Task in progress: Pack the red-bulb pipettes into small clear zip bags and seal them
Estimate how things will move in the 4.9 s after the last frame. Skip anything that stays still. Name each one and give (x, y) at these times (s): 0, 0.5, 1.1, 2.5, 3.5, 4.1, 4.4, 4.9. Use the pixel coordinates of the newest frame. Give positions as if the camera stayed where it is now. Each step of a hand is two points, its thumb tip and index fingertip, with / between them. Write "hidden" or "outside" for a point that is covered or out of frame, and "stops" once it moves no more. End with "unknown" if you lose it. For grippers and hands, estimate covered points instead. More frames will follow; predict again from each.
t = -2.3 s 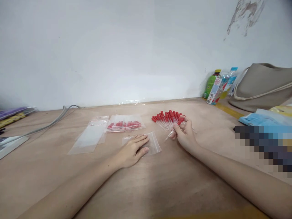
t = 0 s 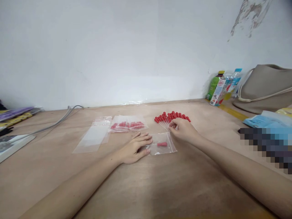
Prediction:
red-bulb pipette: hidden hidden (183, 124) (156, 143) stops
red-bulb pipette: hidden hidden hidden hidden hidden (179, 128) (177, 132) (159, 141)
right hand: (171, 128)/(170, 129) (163, 111)/(167, 113) (188, 115)/(191, 118) (165, 141)/(167, 145) (165, 113)/(167, 113) (182, 121)/(186, 121) (181, 124)/(184, 124) (169, 141)/(168, 140)

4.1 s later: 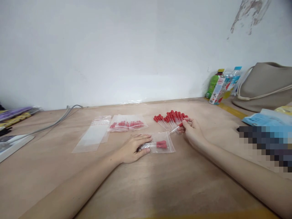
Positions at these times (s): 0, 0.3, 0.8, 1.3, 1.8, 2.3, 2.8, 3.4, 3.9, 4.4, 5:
red-bulb pipette: (178, 127) (176, 131) (159, 140) (154, 140) stops
red-bulb pipette: hidden hidden hidden hidden (177, 114) (179, 125) (166, 133) (154, 138) stops
right hand: (182, 119)/(186, 120) (180, 123)/(183, 123) (169, 139)/(168, 139) (170, 129)/(168, 129) (171, 111)/(173, 112) (181, 116)/(184, 119) (168, 134)/(168, 133) (166, 137)/(162, 136) (167, 119)/(165, 120) unknown

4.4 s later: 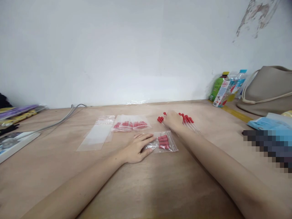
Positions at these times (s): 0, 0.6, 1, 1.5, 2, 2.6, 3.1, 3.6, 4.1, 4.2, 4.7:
small clear zip bag: (157, 142) (157, 142) (157, 142) (157, 142) (157, 142) (156, 143) (158, 143) (172, 114) (145, 122) stops
red-bulb pipette: hidden (183, 126) (181, 129) (169, 135) (162, 136) (158, 136) hidden hidden hidden hidden hidden

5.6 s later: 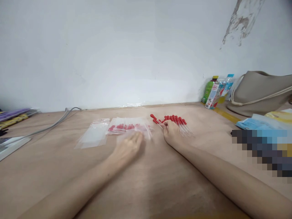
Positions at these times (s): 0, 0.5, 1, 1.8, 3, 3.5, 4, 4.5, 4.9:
small clear zip bag: (134, 135) (147, 146) (146, 145) (146, 143) (148, 141) (149, 142) (149, 141) (151, 140) (152, 141)
red-bulb pipette: (157, 120) (178, 129) (171, 137) (159, 141) (153, 141) (153, 145) stops
left hand: (135, 141)/(141, 136) (152, 155)/(155, 144) (150, 154)/(154, 141) (151, 152)/(154, 139) (147, 147)/(151, 137) (148, 149)/(152, 138) (148, 149)/(151, 138) (146, 147)/(151, 140) (147, 148)/(151, 140)
right hand: (163, 124)/(162, 125) (172, 131)/(177, 124) (167, 135)/(168, 137) (162, 142)/(163, 139) (159, 142)/(159, 140) (159, 142)/(159, 146) (159, 142)/(164, 142) (165, 128)/(165, 130) (156, 123)/(158, 124)

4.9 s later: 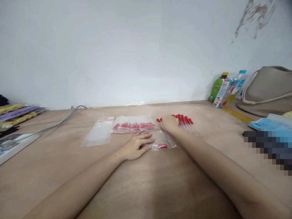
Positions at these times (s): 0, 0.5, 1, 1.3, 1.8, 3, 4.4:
red-bulb pipette: (163, 123) (182, 123) (170, 134) (171, 140) (161, 142) (158, 144) (158, 144)
red-bulb pipette: hidden hidden hidden hidden hidden (174, 119) (180, 125)
right hand: (160, 122)/(162, 123) (176, 121)/(184, 112) (174, 134)/(177, 132) (173, 142)/(173, 141) (168, 141)/(169, 141) (170, 121)/(174, 123) (178, 120)/(183, 113)

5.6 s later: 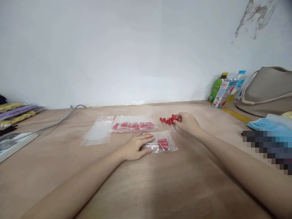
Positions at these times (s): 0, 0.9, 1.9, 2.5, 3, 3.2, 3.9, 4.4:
red-bulb pipette: (179, 121) (184, 124) (162, 137) (156, 139) stops
red-bulb pipette: hidden hidden hidden hidden (175, 119) (178, 120) (178, 129) (162, 138)
right hand: (175, 120)/(175, 119) (189, 113)/(191, 118) (167, 135)/(169, 134) (173, 125)/(173, 125) (171, 122)/(172, 114) (175, 120)/(182, 109) (180, 124)/(183, 123) (168, 139)/(170, 137)

